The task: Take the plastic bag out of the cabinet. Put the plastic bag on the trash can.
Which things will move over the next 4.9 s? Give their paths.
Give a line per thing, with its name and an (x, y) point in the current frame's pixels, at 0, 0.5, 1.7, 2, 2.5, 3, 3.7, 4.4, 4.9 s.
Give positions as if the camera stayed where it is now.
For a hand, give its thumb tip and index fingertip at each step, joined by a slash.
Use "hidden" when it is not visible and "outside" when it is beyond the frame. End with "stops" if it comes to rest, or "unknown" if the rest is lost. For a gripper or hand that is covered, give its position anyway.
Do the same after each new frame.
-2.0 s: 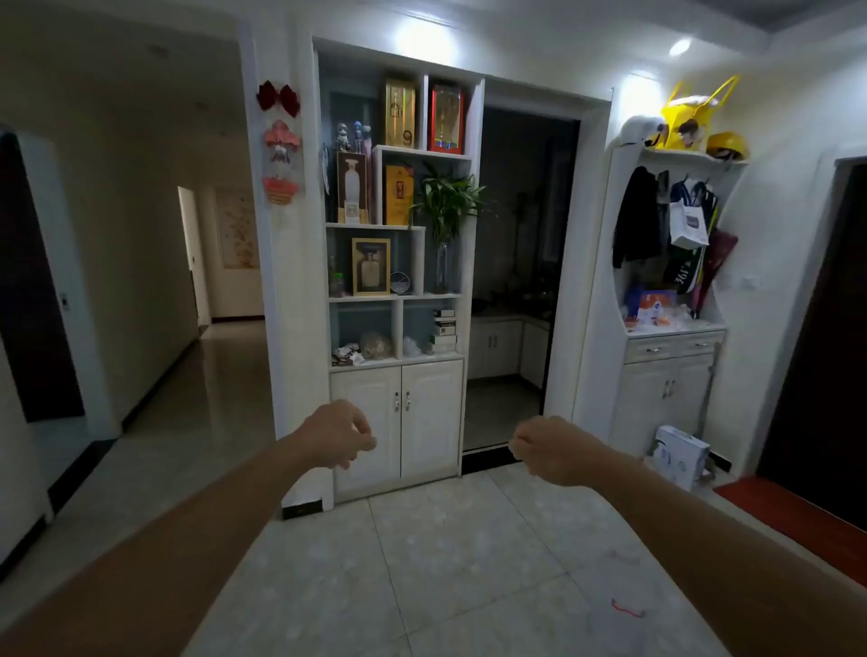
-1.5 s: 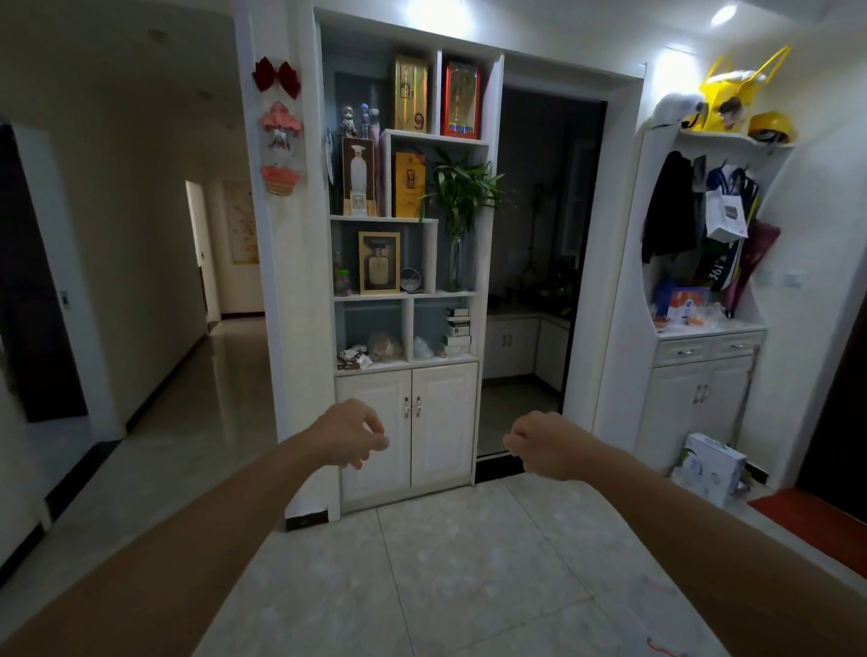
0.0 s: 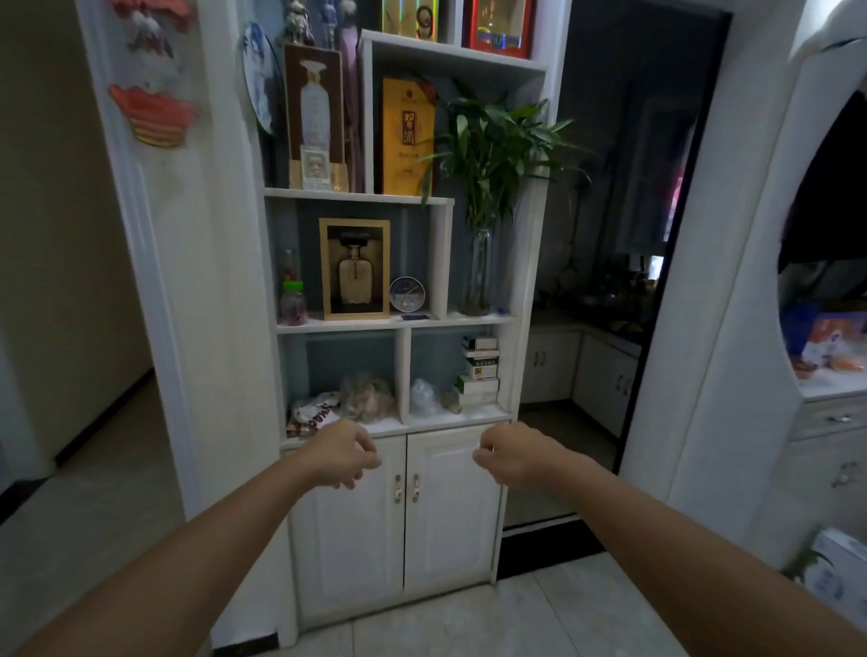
clear plastic bag: (366, 398) (366, 398) (361, 396) (363, 402) (372, 405) (388, 405) (444, 479) (522, 594) outside
left hand: (380, 455)/(375, 455) (361, 378)/(359, 382) (348, 373)/(350, 372) (354, 368)/(353, 370) (364, 373)/(364, 367) (372, 379)/(374, 360) (440, 428)/(445, 421) (491, 512)/(481, 501) (679, 613)/(669, 637)
right hand: (473, 448)/(490, 468) (420, 370)/(430, 384) (365, 380)/(369, 380) (367, 384)/(375, 383) (384, 371)/(383, 373) (411, 371)/(407, 376) (462, 404)/(458, 408) (586, 559)/(578, 553) outside

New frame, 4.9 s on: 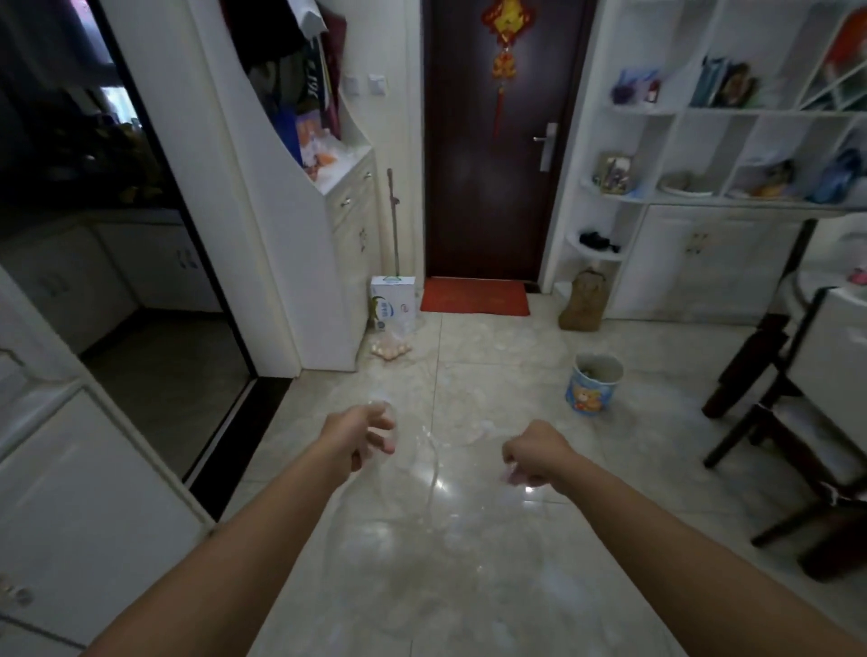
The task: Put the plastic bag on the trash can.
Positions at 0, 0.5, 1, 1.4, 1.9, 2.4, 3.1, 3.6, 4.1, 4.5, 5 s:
clear plastic bag: (444, 501) (529, 447) (529, 365) (534, 348) (539, 369) (516, 364) (504, 362) (498, 348) (503, 421) (504, 441) (497, 455)
left hand: (386, 409)/(391, 431) (474, 362)/(478, 365) (489, 323)/(499, 330) (505, 345)/(507, 349) (482, 351)/(494, 354) (481, 344)/(489, 347) (496, 342)/(508, 349) (494, 351)/(501, 355) (486, 385)/(494, 394) (482, 406)/(487, 411) (494, 449)/(493, 453)
right hand: (508, 455)/(508, 459) (579, 380)/(586, 395) (573, 338)/(570, 342) (570, 353)/(572, 352) (590, 354)/(585, 358) (559, 357)/(564, 358) (517, 363)/(512, 362) unknown

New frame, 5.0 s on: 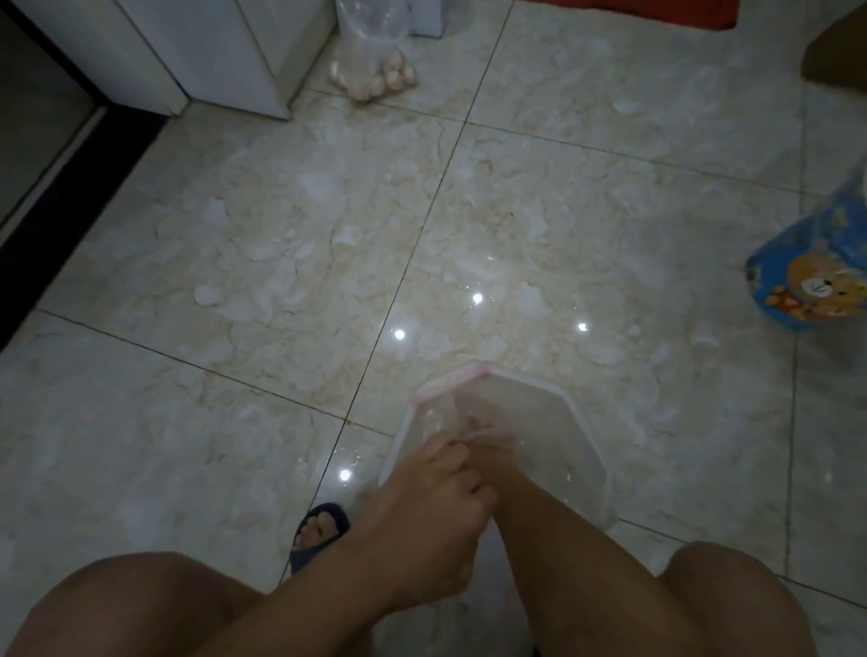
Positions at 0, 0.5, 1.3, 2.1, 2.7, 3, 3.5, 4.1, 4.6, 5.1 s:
clear plastic bag: (499, 454) (487, 473) (492, 530) (492, 513) (502, 521) (500, 518) (490, 500) (485, 485) (488, 491) (485, 481)
left hand: (464, 520)/(463, 515) (481, 592)/(459, 530) (384, 586)/(404, 589) (367, 599)/(385, 581) (390, 508)/(381, 527) (432, 480)/(392, 442) (412, 410)/(398, 425) (410, 387)/(424, 372) (439, 385)/(439, 373) (421, 370)/(426, 377)
right hand: (448, 455)/(442, 440) (501, 507)/(510, 522) (592, 622)/(587, 630) (625, 610)/(566, 553) (616, 487)/(611, 474) (588, 455)/(607, 449) (564, 407)/(566, 414) (552, 371)/(549, 374) (545, 372)/(549, 376) (537, 364)/(549, 373)

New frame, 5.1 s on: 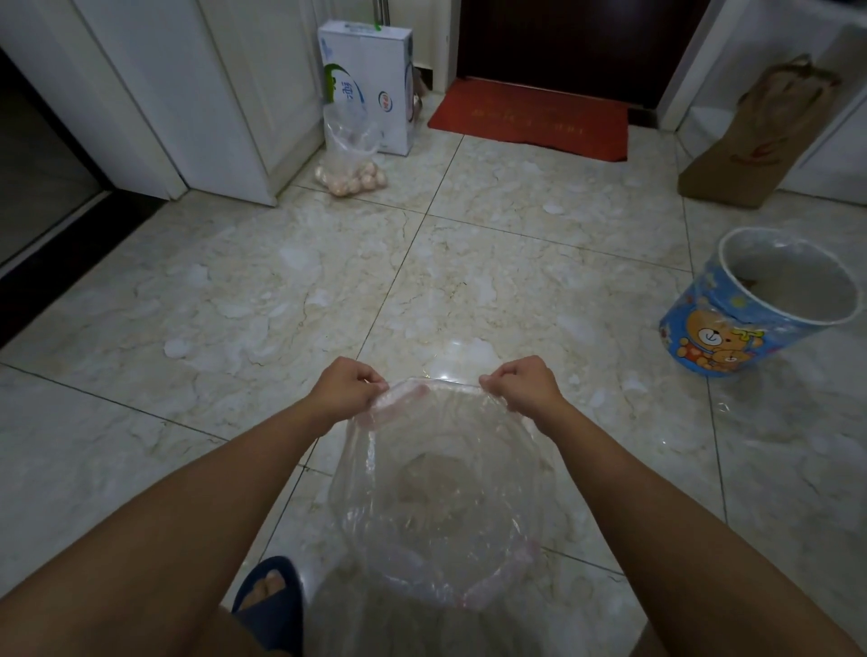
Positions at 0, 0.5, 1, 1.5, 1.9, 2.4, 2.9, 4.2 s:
left hand: (381, 387)/(386, 394) (369, 399)/(381, 405) (321, 463)/(345, 445) (321, 488)/(337, 497) (312, 452)/(322, 460) (340, 475)/(354, 477) (325, 478)/(331, 476) (472, 533)/(445, 474)
right hand: (482, 382)/(494, 392) (474, 393)/(469, 407) (509, 410)/(496, 426) (540, 478)/(524, 481) (527, 480)/(515, 476) (537, 473)/(528, 472) (535, 480)/(532, 474) (532, 454)/(525, 440)

